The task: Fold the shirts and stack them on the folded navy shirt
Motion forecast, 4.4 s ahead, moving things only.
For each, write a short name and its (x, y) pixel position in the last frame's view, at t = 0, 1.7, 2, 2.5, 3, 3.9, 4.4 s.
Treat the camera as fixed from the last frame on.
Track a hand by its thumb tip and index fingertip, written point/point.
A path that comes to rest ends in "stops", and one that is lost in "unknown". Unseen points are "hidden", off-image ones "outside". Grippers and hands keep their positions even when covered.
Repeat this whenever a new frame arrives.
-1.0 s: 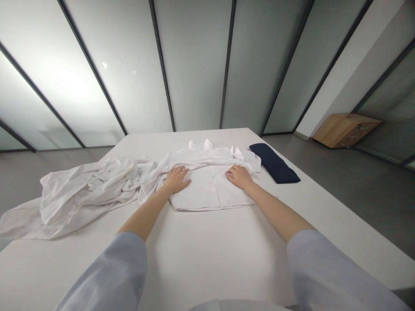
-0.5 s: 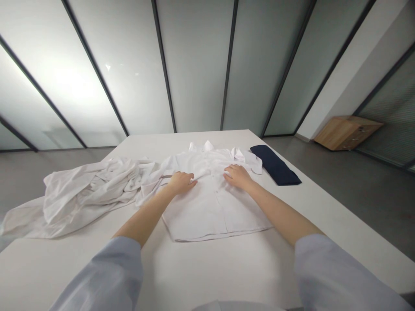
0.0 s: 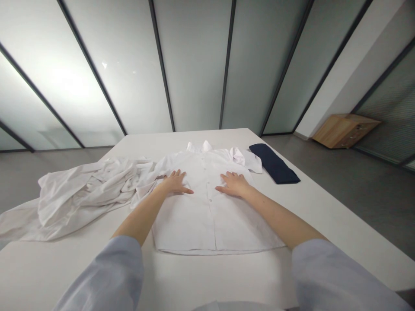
left hand: (191, 193)/(185, 173) (194, 179)/(189, 172) (194, 179)/(188, 167) (193, 181)/(195, 170) (198, 182)/(197, 179) (191, 178)/(196, 171) (192, 174)/(193, 154)
right hand: (216, 185)/(221, 176) (283, 129)/(274, 126) (226, 141)/(221, 141) (227, 171)/(225, 171) (232, 168)/(231, 170) (232, 168)/(230, 166) (213, 179)/(208, 167)

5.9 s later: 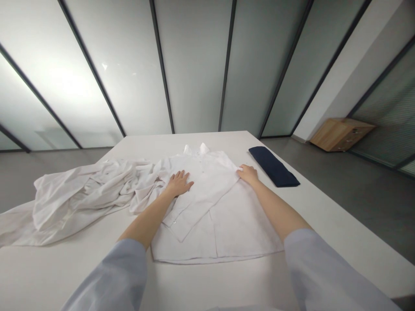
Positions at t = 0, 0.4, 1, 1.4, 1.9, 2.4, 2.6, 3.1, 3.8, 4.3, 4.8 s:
right hand: (238, 172)/(239, 169) (223, 168)/(225, 163) (219, 176)/(219, 171) (215, 181)/(218, 172) (222, 179)/(222, 176) (223, 179)/(222, 177) (223, 178)/(222, 176) (222, 178)/(222, 176) (209, 178)/(207, 175) (186, 164)/(184, 162) (201, 153)/(196, 156)

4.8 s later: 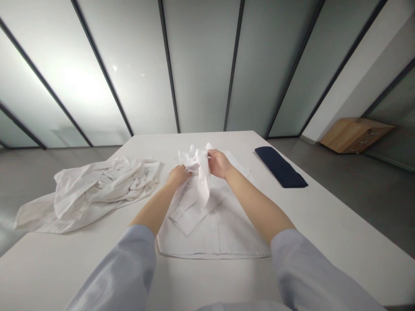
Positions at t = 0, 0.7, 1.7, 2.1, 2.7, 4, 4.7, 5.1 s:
white button-up shirt: (211, 199) (208, 198) (209, 197) (209, 198) (208, 199) (210, 209) (210, 221) (213, 226)
left hand: (190, 173)/(186, 169) (172, 176)/(175, 174) (208, 196)/(211, 182) (201, 180)/(202, 181) (187, 177)/(181, 170) (187, 171)/(182, 166) (198, 173)/(194, 165) (195, 181)/(192, 175)
right hand: (207, 151)/(202, 155) (226, 183)/(226, 182) (236, 178)/(235, 179) (239, 180)/(240, 182) (226, 185)/(227, 177) (223, 172)/(226, 166) (218, 172)/(219, 166) (221, 181)/(221, 174)

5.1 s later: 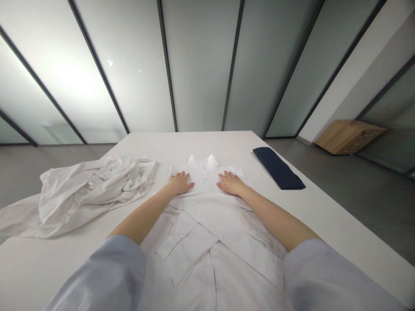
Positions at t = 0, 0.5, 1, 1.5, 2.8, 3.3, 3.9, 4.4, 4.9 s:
white button-up shirt: (209, 228) (209, 226) (209, 228) (208, 227) (209, 193) (209, 182) (208, 180) stops
left hand: (193, 182)/(189, 176) (187, 167)/(187, 162) (183, 171)/(188, 173) (203, 178)/(196, 168) (207, 184)/(199, 175) (203, 177)/(196, 169) (196, 188)/(193, 181) (192, 190)/(189, 190) (194, 188)/(189, 189)
right hand: (218, 182)/(218, 175) (220, 167)/(217, 166) (228, 168)/(225, 170) (210, 177)/(213, 169) (209, 175)/(213, 166) (212, 181)/(216, 175) (216, 181)/(218, 174) (221, 186)/(221, 183) (218, 187)/(219, 183)

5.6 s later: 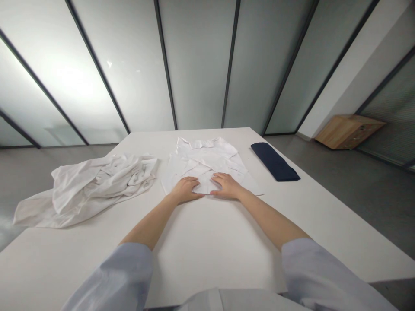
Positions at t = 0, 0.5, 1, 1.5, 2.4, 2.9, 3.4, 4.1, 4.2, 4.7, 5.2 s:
white button-up shirt: (207, 166) (206, 164) (205, 161) (204, 161) (203, 161) (203, 161) (204, 159) (206, 181) (206, 174) (204, 173) (208, 188)
left hand: (204, 196)/(200, 185) (189, 185)/(195, 180) (170, 175)/(172, 169) (173, 169)/(173, 178) (169, 171)/(171, 170) (169, 170)/(171, 169) (169, 164)/(173, 160) (167, 185)/(173, 187) (165, 167)/(171, 170) (176, 170)/(178, 169) (171, 168)/(173, 167)
right hand: (210, 194)/(210, 180) (222, 185)/(214, 180) (232, 175)/(229, 170) (221, 180)/(224, 172) (230, 177)/(226, 174) (233, 174)/(228, 168) (238, 162)/(234, 160) (246, 182)/(244, 186) (249, 168)/(246, 170) (232, 168)/(231, 167) (246, 167)/(241, 166)

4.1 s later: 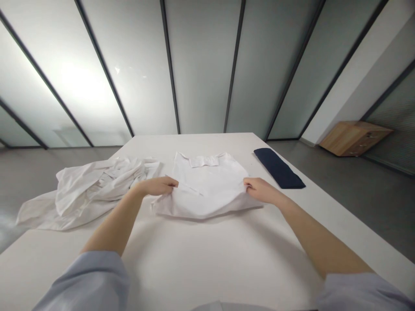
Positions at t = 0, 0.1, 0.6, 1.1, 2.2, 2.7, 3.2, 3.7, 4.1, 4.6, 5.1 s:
white button-up shirt: (208, 186) (208, 179) (206, 177) (210, 193) (206, 187) (207, 185) (208, 173) (206, 175) (208, 174) (205, 170) (209, 185)
left hand: (168, 189)/(175, 191) (167, 171)/(173, 173) (178, 173)/(180, 173) (173, 172)/(175, 171) (192, 181)/(187, 172) (196, 183)/(192, 178) (206, 179)/(200, 171) (183, 179)/(178, 172) (188, 185)/(193, 179) (202, 183)/(202, 176) (217, 192)/(218, 191)
right hand: (248, 188)/(247, 192) (252, 174)/(249, 176) (235, 173)/(233, 172) (249, 173)/(244, 172) (222, 181)/(226, 173) (221, 181)/(226, 172) (207, 175)/(207, 172) (226, 180)/(231, 174) (233, 178)/(236, 171) (208, 176)/(211, 172) (221, 177)/(217, 173)

